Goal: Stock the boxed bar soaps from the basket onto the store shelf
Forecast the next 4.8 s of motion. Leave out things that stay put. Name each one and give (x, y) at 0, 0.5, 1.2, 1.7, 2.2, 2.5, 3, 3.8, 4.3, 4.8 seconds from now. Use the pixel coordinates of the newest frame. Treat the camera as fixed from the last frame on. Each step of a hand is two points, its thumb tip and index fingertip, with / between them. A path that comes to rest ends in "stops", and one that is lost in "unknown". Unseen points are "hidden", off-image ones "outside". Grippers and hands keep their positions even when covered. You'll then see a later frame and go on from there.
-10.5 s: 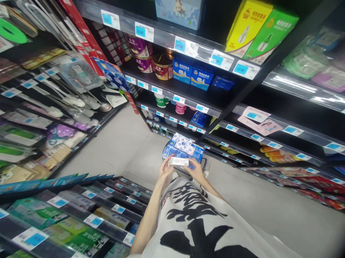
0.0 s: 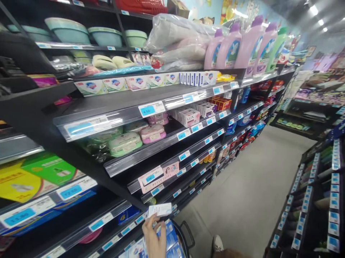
white and blue Safeguard soap box: (160, 210) (215, 179) (234, 161) (228, 151) (227, 146) (230, 148) (220, 148) (217, 150) (215, 158) (212, 155)
left hand: (160, 224)/(155, 212) (216, 189)/(209, 181) (230, 164)/(223, 158) (225, 156)/(230, 148) (225, 153)/(231, 146) (228, 155)/(233, 148) (217, 149)/(214, 152) (213, 148)/(209, 148) (212, 151)/(223, 156) (207, 150)/(215, 151)

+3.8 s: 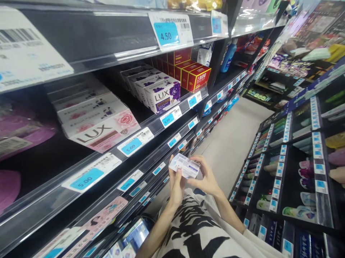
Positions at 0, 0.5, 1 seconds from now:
white and blue Safeguard soap box: (184, 167) (181, 180) (178, 172)
left hand: (178, 167)/(174, 156) (179, 163)/(194, 173) (171, 162)/(184, 161)
right hand: (187, 181)/(190, 160) (182, 194)/(184, 166) (179, 189)/(181, 168)

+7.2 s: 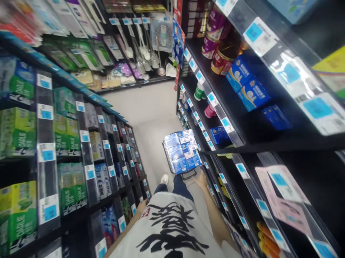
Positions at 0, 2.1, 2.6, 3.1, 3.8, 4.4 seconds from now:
white and pink Safeguard soap box: hidden (189, 180) (214, 207) (225, 256) outside outside
right hand: (193, 177)/(201, 169) (196, 185)/(188, 178) (221, 219)/(215, 197) outside/(227, 254) outside outside

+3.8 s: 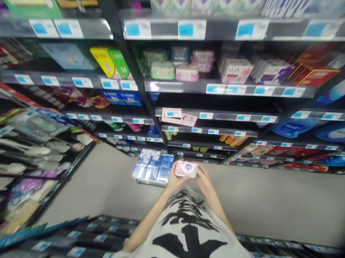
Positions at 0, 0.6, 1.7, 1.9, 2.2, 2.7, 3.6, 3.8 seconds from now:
white and pink Safeguard soap box: (187, 169) (185, 177) (173, 178) (169, 178) (169, 179) (171, 178) (182, 180) (181, 182)
left hand: (189, 183)/(182, 167) (187, 183)/(181, 170) (164, 178)/(176, 172) (159, 179)/(173, 172) (159, 180)/(172, 172) (163, 180)/(175, 172) (186, 191)/(173, 176) (186, 192)/(172, 181)
right hand: (194, 173)/(192, 168) (194, 174)/(192, 169) (190, 177)/(187, 174) (190, 178)/(187, 176) (189, 179)/(186, 177) (187, 179)/(185, 177) (183, 187)/(186, 178) (182, 191)/(184, 181)

